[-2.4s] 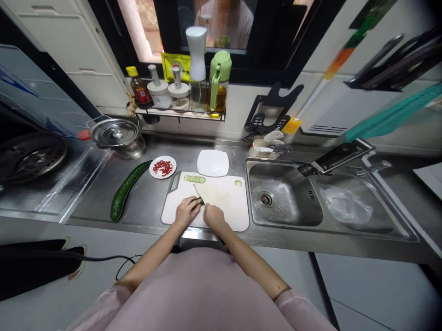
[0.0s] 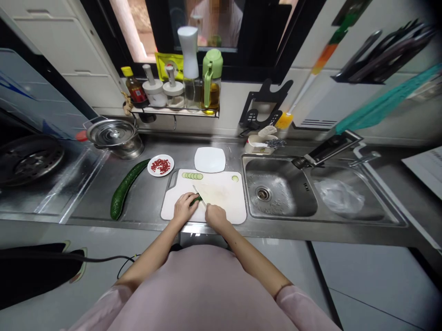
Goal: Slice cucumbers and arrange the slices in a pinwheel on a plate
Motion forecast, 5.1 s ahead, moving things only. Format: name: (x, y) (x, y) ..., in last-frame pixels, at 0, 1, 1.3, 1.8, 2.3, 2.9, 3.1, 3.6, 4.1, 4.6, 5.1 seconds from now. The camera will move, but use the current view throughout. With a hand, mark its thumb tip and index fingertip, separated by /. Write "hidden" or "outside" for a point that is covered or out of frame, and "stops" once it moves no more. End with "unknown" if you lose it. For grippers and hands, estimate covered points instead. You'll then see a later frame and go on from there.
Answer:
kitchen knife with black handle: (202, 200) (218, 201) (217, 202) (219, 201) (228, 196) (230, 196) (230, 196) (229, 196) (227, 196) (223, 194) (215, 198)
thin round cucumber slice: hidden (210, 195) (211, 196) (206, 187) (203, 179) stops
left hand: (197, 201)/(199, 196) (209, 200)/(213, 193) (211, 202)/(214, 200) (213, 200)/(213, 201) (199, 178)/(201, 177) (200, 174)/(202, 174) (201, 174)/(203, 173) (201, 173)/(201, 175) (181, 171)/(181, 169) (188, 189)/(190, 187) (194, 197)/(196, 196)
right hand: (209, 212)/(208, 210) (218, 210)/(219, 204) (220, 210)/(221, 206) (223, 209)/(225, 206) (233, 205)/(235, 204) (234, 205)/(235, 205) (233, 205)/(234, 204) (233, 204)/(234, 204) (232, 204)/(232, 202) (227, 202)/(228, 203) (218, 205)/(219, 206)

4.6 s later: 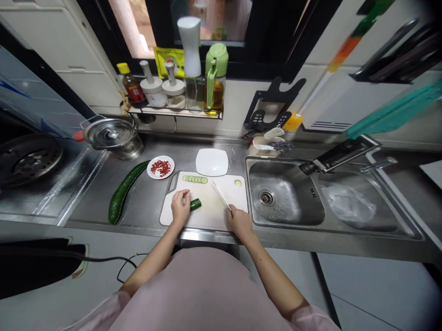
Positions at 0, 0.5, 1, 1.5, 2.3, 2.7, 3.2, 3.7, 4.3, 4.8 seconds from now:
kitchen knife with black handle: (224, 200) (215, 205) (206, 207) (205, 207) (205, 207) (202, 202) (201, 203) (202, 206) (201, 203) (199, 201)
left hand: (188, 194)/(189, 192) (194, 203)/(196, 201) (196, 204)/(199, 201) stops
right hand: (229, 209)/(229, 210) (219, 212)/(220, 213) (211, 216)/(212, 216) (211, 217)/(210, 217) (212, 218)/(210, 218) (208, 212)/(207, 212) (207, 213)/(206, 212) (208, 216)/(208, 215) (206, 213)/(205, 212) (205, 211)/(204, 210)

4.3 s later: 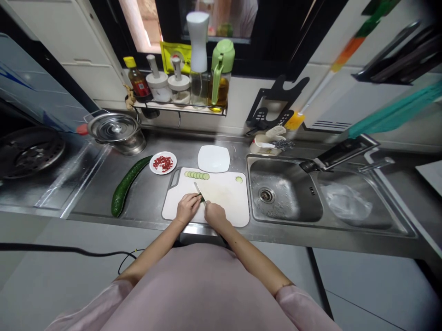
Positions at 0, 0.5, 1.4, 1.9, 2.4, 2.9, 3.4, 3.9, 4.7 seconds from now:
kitchen knife with black handle: (203, 199) (202, 196) (208, 207) (217, 204) (222, 205) (225, 207) (228, 205) (234, 203) (235, 204)
thin round cucumber slice: hidden hidden hidden hidden (217, 201) (219, 203) (214, 192) (210, 182) (209, 177)
left hand: (199, 200)/(202, 197) (200, 200)/(202, 198) (199, 200)/(202, 197) (199, 200)/(201, 197) (197, 195)/(198, 189) (220, 206)/(220, 205) (222, 205)/(221, 205) (207, 180)/(207, 181) (207, 173)/(207, 176)
right hand: (208, 208)/(207, 207) (207, 206)/(207, 205) (214, 216)/(212, 215) (224, 215)/(223, 215) (228, 212)/(227, 209) (229, 212)/(229, 211) (234, 211)/(233, 209) (241, 212)/(241, 210) (242, 212)/(240, 210)

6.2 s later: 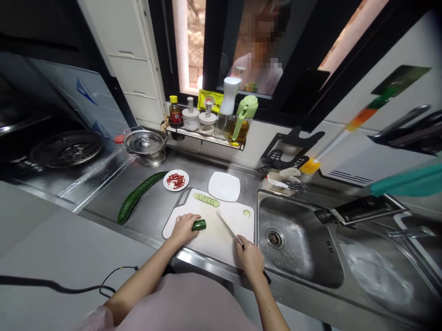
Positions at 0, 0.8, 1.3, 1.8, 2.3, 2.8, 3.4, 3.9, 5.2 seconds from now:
kitchen knife with black handle: (234, 234) (232, 236) (234, 238) (236, 235) (240, 237) (240, 236) (240, 237) (219, 239) (212, 241)
short cut piece of cucumber: (197, 225) (180, 197) (181, 195) (181, 199) stops
thin round cucumber slice: (216, 203) (216, 203) (216, 203) (216, 203) (216, 203) (216, 203) (211, 208) (196, 223) (196, 223)
left hand: (197, 231)/(201, 219) (184, 200)/(181, 194) (186, 198)/(182, 192) (175, 201)/(174, 201) (213, 206)/(213, 202) (215, 204)/(215, 202) (206, 207)/(208, 204) (192, 219)/(194, 216) (192, 219)/(191, 217)
right hand: (239, 240)/(238, 236) (237, 242)/(237, 239) (239, 245)/(239, 241) (240, 244)/(240, 242) (243, 246)/(243, 245) (243, 246)/(242, 246) (244, 246)/(243, 246) (225, 248)/(225, 248) (219, 250)/(219, 251)

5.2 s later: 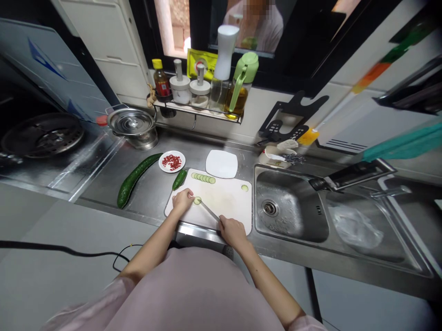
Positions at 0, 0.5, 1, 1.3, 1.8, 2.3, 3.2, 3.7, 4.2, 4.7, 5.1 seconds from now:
kitchen knife with black handle: (214, 215) (214, 216) (214, 215) (213, 214) (211, 213) (212, 214) (225, 219) stops
thin round cucumber slice: (198, 200) (198, 200) (198, 200) (198, 200) (198, 200) (198, 200) (198, 201) (198, 201) (194, 197) (185, 192) (185, 192)
left hand: (193, 197)/(192, 195) (193, 197)/(192, 196) (193, 198)/(192, 196) (192, 198)/(192, 196) (193, 197)/(192, 196) (193, 197)/(192, 196) (196, 198)/(194, 197) (196, 200)/(195, 197) (191, 196)/(191, 194) (181, 190)/(182, 190) (182, 189)/(184, 190)
right hand: (222, 222)/(221, 223) (223, 223)/(220, 222) (223, 223)/(220, 222) (221, 222)/(218, 220) (220, 221)/(217, 219) (221, 222)/(217, 219) (229, 227)/(230, 227) stops

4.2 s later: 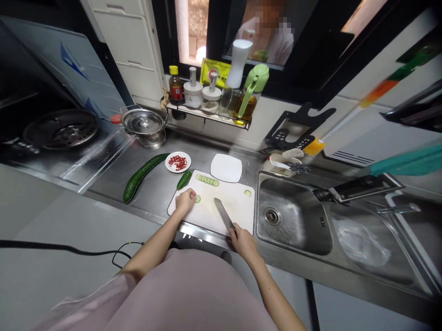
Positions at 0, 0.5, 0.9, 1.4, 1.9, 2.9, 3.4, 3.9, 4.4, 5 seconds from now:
thin round cucumber slice: (216, 183) (216, 183) (216, 183) (216, 183) (216, 183) (215, 185) (206, 203) stops
thin round cucumber slice: (197, 199) (189, 192) stops
left hand: (195, 197)/(195, 195) (185, 191)/(186, 190) (187, 189)/(188, 191) (188, 190)/(190, 190) (206, 187)/(206, 184) (213, 184)/(215, 184) (205, 198)/(207, 199) (203, 199)/(204, 199) stops

